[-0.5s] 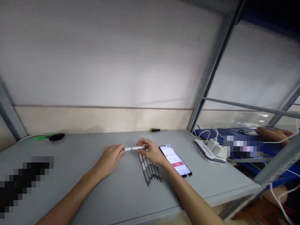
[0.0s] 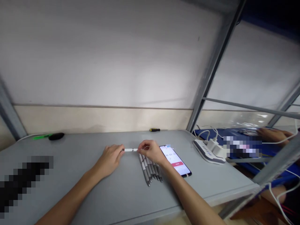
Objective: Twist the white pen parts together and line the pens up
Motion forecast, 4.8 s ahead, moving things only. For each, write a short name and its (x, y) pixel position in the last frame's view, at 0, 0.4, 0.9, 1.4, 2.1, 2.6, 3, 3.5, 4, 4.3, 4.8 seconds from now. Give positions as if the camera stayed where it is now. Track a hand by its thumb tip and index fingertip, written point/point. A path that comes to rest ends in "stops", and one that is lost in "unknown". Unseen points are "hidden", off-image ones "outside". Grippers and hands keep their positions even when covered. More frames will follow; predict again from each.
white pen with grey grip: (128, 150) (129, 150) (131, 146) (132, 145) (128, 150) (128, 148) (127, 149) (127, 149) (127, 149) (127, 149) (129, 148)
left hand: (124, 150)/(124, 154) (124, 152)/(126, 154) (123, 148)/(128, 147) (121, 147)/(126, 146) (125, 151)/(126, 154) stops
right hand: (138, 150)/(139, 150) (136, 151)/(134, 152) (142, 147)/(139, 145) (143, 146)/(140, 144) (135, 151)/(132, 148) (137, 149)/(137, 151) (138, 147)/(138, 152) (137, 148)/(136, 149) (138, 146)/(138, 153) (137, 150)/(138, 151) (139, 145)/(141, 153)

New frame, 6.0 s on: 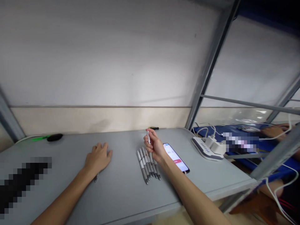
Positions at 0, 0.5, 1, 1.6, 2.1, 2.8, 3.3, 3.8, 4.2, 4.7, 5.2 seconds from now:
white pen with grey grip: (150, 146) (150, 147) (150, 149) (143, 153) (139, 167) (140, 171) stops
white pen with grey grip: (96, 178) (96, 178) (96, 178) (100, 177) (100, 177) (99, 178) (122, 155) (124, 147) stops
left hand: (111, 150)/(107, 151) (110, 151)/(107, 151) (109, 152)/(108, 151) (108, 154)/(108, 152) (107, 154)/(108, 153) (107, 155)/(109, 152) (126, 153)/(133, 149) (122, 148)/(124, 149) (120, 148)/(120, 154) (118, 148)/(119, 154) (121, 148)/(120, 154)
right hand: (149, 132)/(148, 131) (149, 132)/(148, 131) (147, 134)/(149, 134) (142, 138)/(139, 136) (132, 151)/(130, 149) (134, 156)/(133, 152) (132, 152)/(129, 145) (135, 145)/(135, 149) (135, 144)/(136, 156) (134, 146)/(133, 144) (135, 145)/(135, 152)

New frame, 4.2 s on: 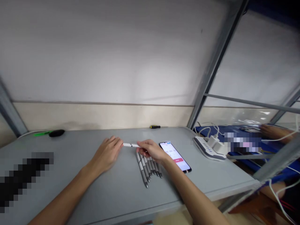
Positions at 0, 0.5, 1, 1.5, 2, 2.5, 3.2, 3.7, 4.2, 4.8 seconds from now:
left hand: (122, 145)/(121, 151) (120, 145)/(120, 151) (122, 145)/(121, 151) (124, 146)/(123, 150) (124, 148)/(125, 151) (124, 149)/(126, 150) (120, 146)/(125, 144) (122, 147)/(127, 146) (124, 148)/(125, 150) (125, 147)/(126, 148)
right hand: (137, 142)/(138, 153) (136, 144)/(134, 142) (136, 143)/(137, 149) (136, 146)/(135, 147) (137, 145)/(136, 146) (137, 149)/(135, 148) (145, 143)/(142, 141) (141, 145)/(138, 143) (137, 147)/(134, 145) (136, 144)/(138, 152)

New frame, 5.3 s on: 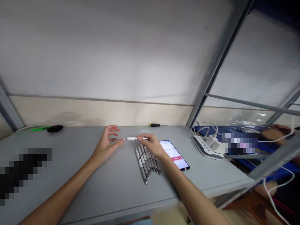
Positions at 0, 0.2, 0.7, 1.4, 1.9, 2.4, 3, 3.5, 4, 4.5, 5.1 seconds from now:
white pen with grey grip: (129, 139) (130, 138) (130, 139) (130, 143) (129, 145) (149, 143) (155, 144) (155, 144) (155, 142) (140, 153) (139, 164)
left hand: (122, 137)/(118, 130) (120, 135)/(119, 143) (122, 137)/(121, 146) (125, 143)/(125, 147) (119, 148)/(124, 152) (123, 142)/(126, 145) (125, 144)/(126, 149) (125, 143)/(124, 150) (124, 143)/(121, 151) stops
right hand: (139, 138)/(136, 140) (139, 138)/(137, 138) (138, 138)/(136, 139) (138, 140)/(138, 146) (137, 143)/(137, 150) (150, 129)/(145, 127) (158, 128)/(159, 137) (158, 128)/(160, 136) (158, 128)/(157, 134) (141, 138)/(138, 139) (131, 151)/(134, 147)

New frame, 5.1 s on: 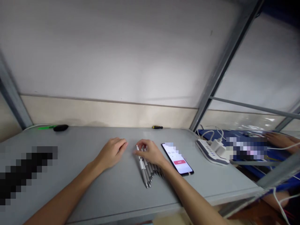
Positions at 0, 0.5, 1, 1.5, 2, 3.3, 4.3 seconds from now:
bunch of white and grey pens: (153, 169) (153, 169) (153, 169) (153, 169) (142, 168) (122, 128) (133, 144)
left hand: (127, 143)/(124, 151) (127, 143)/(125, 151) (127, 143)/(124, 151) (127, 144)/(124, 152) (127, 144)/(125, 151) (135, 160)/(135, 143) (133, 163)/(134, 147)
right hand: (134, 152)/(137, 148) (133, 160)/(135, 153) (142, 145)/(143, 140) (135, 161)/(144, 140) (136, 164)/(136, 148) (128, 133)/(129, 121) (123, 146)/(125, 127)

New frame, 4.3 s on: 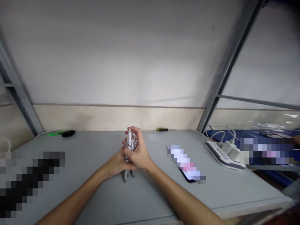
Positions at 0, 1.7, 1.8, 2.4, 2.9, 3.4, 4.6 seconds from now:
bunch of white and grey pens: (130, 153) (129, 153) (129, 153) (127, 152) (129, 155) (127, 155) (126, 163)
left hand: (138, 168)/(139, 151) (135, 161)/(135, 159) (134, 159)/(133, 162) (131, 157)/(133, 158) (137, 155)/(136, 152) (134, 155)/(132, 159) (135, 158)/(132, 155)
right hand: (126, 151)/(128, 131) (121, 150)/(125, 134) (121, 149)/(128, 131) (122, 147)/(128, 136) (128, 144)/(129, 139) (124, 144)/(130, 135) (125, 146)/(127, 141)

